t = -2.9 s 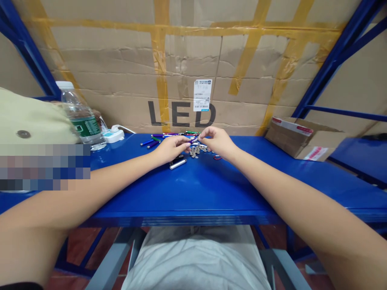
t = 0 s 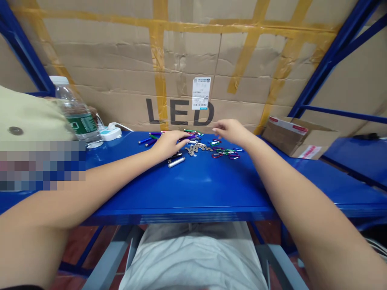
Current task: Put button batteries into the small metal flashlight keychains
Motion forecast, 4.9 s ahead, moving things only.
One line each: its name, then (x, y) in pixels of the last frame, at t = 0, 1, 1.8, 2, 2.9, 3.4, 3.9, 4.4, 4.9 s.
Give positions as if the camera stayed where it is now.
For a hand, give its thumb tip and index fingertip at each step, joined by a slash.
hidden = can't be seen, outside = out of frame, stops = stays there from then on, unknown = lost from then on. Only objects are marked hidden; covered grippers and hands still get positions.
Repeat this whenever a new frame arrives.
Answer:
purple metal flashlight keychain: (188, 139) (193, 141) (189, 143) (189, 143) (190, 142) (195, 134) (194, 130) (175, 132) (175, 132)
left hand: (189, 141)/(192, 137) (189, 142)/(194, 138) (184, 143)/(190, 142) (184, 143)/(190, 143) (190, 144)/(190, 145) (188, 135)/(189, 135) (193, 130)/(192, 129) (172, 132)/(168, 133) (168, 129)/(168, 129)
right hand: (213, 133)/(215, 136) (205, 149)/(205, 148) (196, 145)/(204, 152) (195, 145)/(199, 151) (196, 143)/(197, 150) (199, 138)/(198, 142) (209, 137)/(208, 139) (207, 143)/(206, 145) (205, 147)/(204, 148)

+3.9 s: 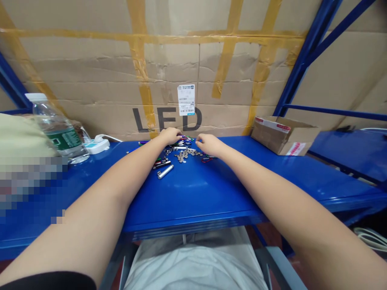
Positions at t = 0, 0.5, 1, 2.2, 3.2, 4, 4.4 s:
purple metal flashlight keychain: (181, 137) (162, 140) (162, 140) hidden hidden hidden hidden
blue metal flashlight keychain: hidden hidden (157, 135) (173, 152) stops
left hand: (182, 136)/(182, 135) (161, 140)/(157, 141) (156, 138)/(156, 138) (176, 155)/(176, 153) stops
right hand: (197, 142)/(196, 145) (195, 149)/(195, 151) (194, 152)/(193, 154) (183, 161)/(181, 163) (180, 147)/(182, 148) (189, 156)/(186, 156) (188, 159)/(183, 160)

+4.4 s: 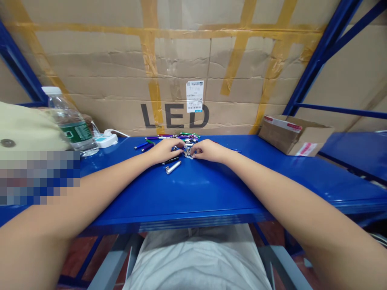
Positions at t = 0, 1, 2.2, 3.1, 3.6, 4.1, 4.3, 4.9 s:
right hand: (195, 156)/(190, 157) (190, 148)/(187, 149) (194, 157)/(195, 160) (192, 147)/(194, 148) (196, 154)/(195, 157) (190, 146)/(191, 147) (192, 145)/(190, 146) (207, 156)/(205, 157)

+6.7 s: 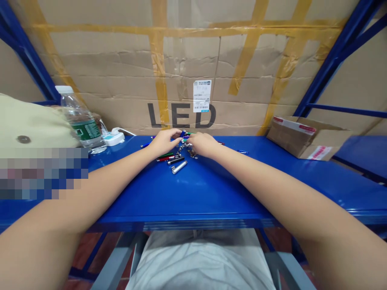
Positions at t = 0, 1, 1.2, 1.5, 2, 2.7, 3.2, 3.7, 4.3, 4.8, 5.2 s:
blue metal flashlight keychain: (182, 135) (191, 144) (192, 145) (193, 145) (192, 140) stops
left hand: (180, 139)/(183, 135) (190, 147)/(194, 145) (191, 148)/(195, 147) (191, 149)/(194, 148) (191, 143)/(192, 143) (192, 147)/(192, 145) (193, 147)/(191, 147) (192, 144)/(192, 142) (190, 141)/(190, 140) (193, 143)/(192, 142) (193, 146)/(193, 144)
right hand: (194, 145)/(191, 147) (199, 143)/(199, 144) (201, 144)/(201, 146) (201, 149)/(202, 152) (198, 141)/(203, 147) (197, 139)/(199, 146) (196, 137)/(201, 144) (195, 137)/(199, 147) (196, 133)/(200, 149) (193, 135)/(201, 148) (195, 133)/(199, 151)

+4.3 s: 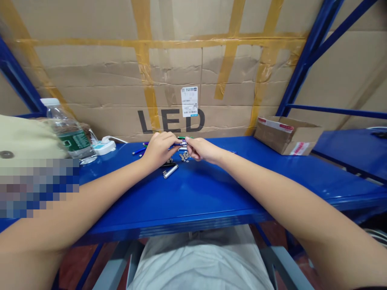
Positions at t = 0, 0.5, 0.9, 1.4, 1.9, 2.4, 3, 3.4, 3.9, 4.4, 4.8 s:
right hand: (185, 137)/(189, 153) (182, 140)/(192, 152) (184, 138)/(190, 155) (185, 132)/(186, 151) (183, 133)/(187, 151) (183, 137)/(183, 148) (184, 138)/(190, 152) (182, 133)/(178, 160) (184, 140)/(189, 144) (185, 144)/(188, 148) (185, 139)/(188, 150)

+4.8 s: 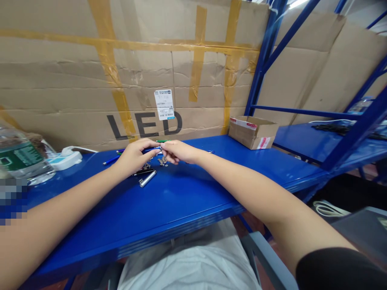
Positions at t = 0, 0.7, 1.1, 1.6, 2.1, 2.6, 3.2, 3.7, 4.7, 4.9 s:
left hand: (162, 150)/(162, 147) (162, 153)/(164, 149) (162, 150)/(163, 149) (159, 149)/(160, 146) (162, 154)/(163, 152) (161, 153)/(163, 149) (161, 154)/(164, 151) (161, 151)/(160, 143) (162, 152)/(160, 150) (160, 156)/(161, 155)
right hand: (160, 143)/(165, 154) (162, 148)/(166, 160) (164, 150)/(168, 150) (160, 143)/(163, 152) (162, 155)/(164, 159) (160, 150)/(167, 156) (166, 154)/(168, 156) (162, 148)/(166, 153) stops

